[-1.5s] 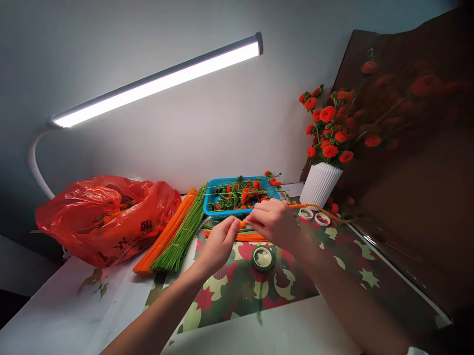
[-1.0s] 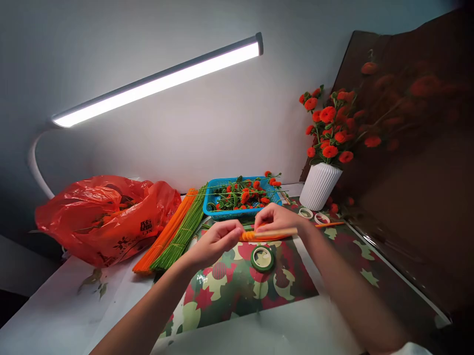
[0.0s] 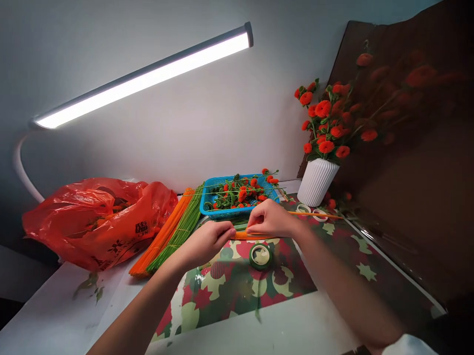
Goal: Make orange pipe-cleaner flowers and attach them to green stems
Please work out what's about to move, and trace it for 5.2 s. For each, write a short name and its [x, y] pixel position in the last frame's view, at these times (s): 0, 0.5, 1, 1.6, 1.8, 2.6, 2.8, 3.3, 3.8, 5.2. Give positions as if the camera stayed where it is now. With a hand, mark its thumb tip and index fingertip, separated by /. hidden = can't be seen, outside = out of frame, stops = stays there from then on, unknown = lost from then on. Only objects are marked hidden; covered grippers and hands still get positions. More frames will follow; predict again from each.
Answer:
orange pipe cleaner: [241, 235] [231, 212] [239, 233] [234, 214] [234, 216] [237, 214] [236, 212] [243, 231] [232, 204] [236, 205]
thin wooden stick: [247, 235] [240, 205] [245, 233] [241, 206] [242, 206] [243, 207] [240, 205] [248, 230] [237, 201] [241, 202]
left hand: [238, 229]/[225, 241] [227, 209]/[218, 226] [234, 229]/[224, 243] [231, 211]/[229, 227] [229, 214]/[229, 229] [231, 214]/[226, 230] [231, 213]/[230, 227] [232, 226]/[223, 239] [220, 207]/[217, 222] [225, 207]/[219, 223]
right hand: [247, 228]/[250, 229] [242, 214]/[238, 212] [249, 227]/[248, 232] [244, 208]/[236, 206] [249, 218]/[241, 217] [247, 203]/[246, 207] [246, 206]/[244, 207] [255, 218]/[259, 224] [247, 202]/[243, 203] [249, 203]/[250, 204]

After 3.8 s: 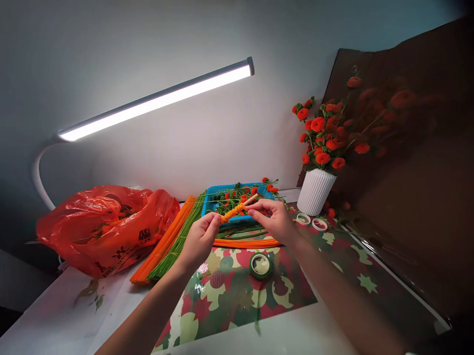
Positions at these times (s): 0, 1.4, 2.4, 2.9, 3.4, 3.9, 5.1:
orange pipe cleaner: [233, 212] [237, 213] [244, 245] [247, 258] stops
thin wooden stick: [238, 209] [242, 210] [251, 246] [250, 260] [247, 255] stops
left hand: [222, 215]/[219, 230] [227, 215]/[220, 231] [232, 238]/[217, 252] [236, 251]/[222, 264] [236, 248]/[225, 262] [237, 250]/[229, 263] [232, 251]/[228, 263]
right hand: [248, 211]/[244, 211] [250, 211]/[251, 212] [260, 252]/[261, 250] [259, 270]/[268, 263] [259, 273]/[260, 257] [270, 273]/[257, 252] [267, 274]/[248, 255]

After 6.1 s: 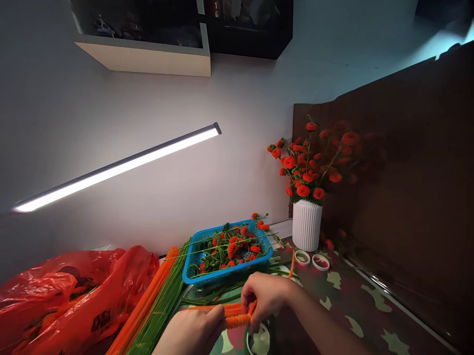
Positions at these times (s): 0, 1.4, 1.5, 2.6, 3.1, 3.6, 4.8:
orange pipe cleaner: [238, 319] [222, 269] [222, 268] [228, 271] [230, 272] [226, 276] [225, 289]
thin wooden stick: [238, 319] [224, 267] [224, 266] [231, 268] [232, 269] [231, 270] [232, 283]
left hand: [216, 317]/[214, 334] [205, 291]/[209, 293] [206, 289]/[208, 298] [211, 285]/[214, 304] [213, 287]/[214, 306] [213, 287]/[216, 305] [198, 312]/[206, 308]
right hand: [253, 345]/[246, 317] [241, 258]/[237, 263] [240, 259]/[239, 266] [246, 255]/[251, 271] [241, 254]/[243, 254] [234, 263]/[235, 260] [238, 288]/[244, 274]

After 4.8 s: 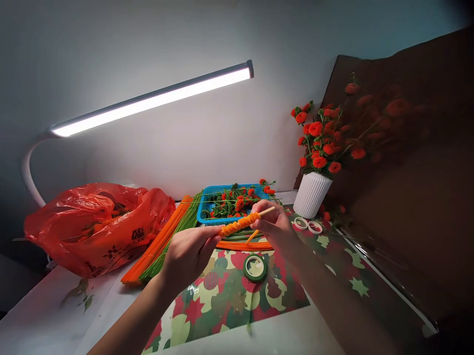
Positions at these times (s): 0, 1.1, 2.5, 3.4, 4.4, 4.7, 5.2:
orange pipe cleaner: [239, 225] [242, 237] [239, 224] [238, 216] [237, 211] [240, 218] [230, 224]
thin wooden stick: [245, 222] [250, 236] [244, 222] [239, 215] [239, 210] [241, 217] [240, 216]
left hand: [217, 236]/[222, 235] [218, 239]/[218, 247] [214, 228]/[215, 237] [225, 221]/[221, 237] [223, 218]/[220, 233] [228, 222]/[222, 237] [228, 222]/[233, 232]
right hand: [252, 224]/[256, 217] [256, 245]/[263, 238] [260, 223]/[257, 219] [254, 207]/[253, 212] [251, 205]/[250, 210] [251, 207]/[250, 210] [231, 223]/[224, 227]

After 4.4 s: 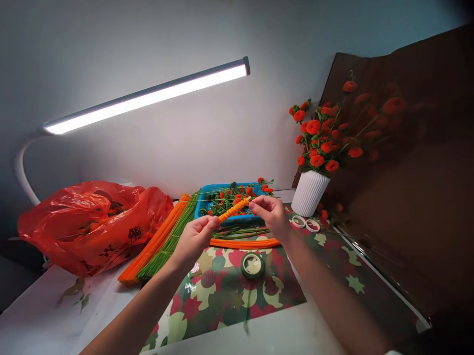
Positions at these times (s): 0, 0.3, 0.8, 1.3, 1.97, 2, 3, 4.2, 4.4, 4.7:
orange pipe cleaner: [234, 209] [237, 217] [227, 223] [234, 231] [231, 231] [229, 227] [223, 214] [235, 232] [230, 223] [220, 206]
thin wooden stick: [236, 208] [238, 216] [237, 215] [238, 230] [235, 231] [234, 227] [229, 210] [238, 232] [233, 222] [221, 205]
left hand: [219, 216]/[217, 231] [225, 220]/[219, 235] [225, 221]/[230, 231] [231, 236]/[223, 249] [226, 232]/[218, 244] [224, 229]/[216, 240] [214, 215]/[215, 232] [222, 230]/[213, 245] [218, 223]/[212, 235] [203, 211]/[207, 228]
right hand: [248, 203]/[247, 208] [248, 205]/[247, 209] [228, 221]/[221, 225] [243, 228]/[248, 235] [237, 228]/[239, 232] [236, 226]/[237, 231] [234, 218]/[228, 218] [251, 204]/[245, 218] [244, 214]/[239, 217] [247, 206]/[234, 208]

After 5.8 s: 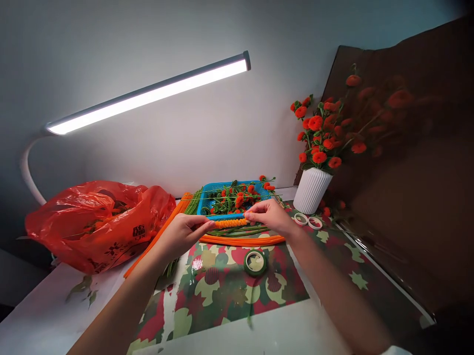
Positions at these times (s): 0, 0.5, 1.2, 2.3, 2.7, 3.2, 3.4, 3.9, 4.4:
orange pipe cleaner: [231, 223] [241, 217] [242, 217] [236, 238] [235, 247] [236, 250] [240, 243] [236, 250] [236, 250]
thin wooden stick: [232, 223] [241, 217] [242, 217] [236, 238] [235, 245] [236, 249] [241, 241] [236, 246] [235, 243]
left hand: [216, 228]/[206, 238] [229, 221]/[229, 239] [229, 224]/[233, 241] [237, 235]/[242, 251] [238, 241]/[243, 246] [234, 242]/[237, 227] [243, 244]/[244, 229] [241, 233]/[245, 232] [236, 227]/[239, 225]
right hand: [243, 216]/[245, 220] [252, 203]/[251, 203] [254, 201]/[256, 203] [238, 228]/[241, 219] [235, 240]/[236, 231] [238, 252]/[236, 244] [241, 248]/[239, 241] [238, 252]/[237, 243] [237, 254]/[235, 251]

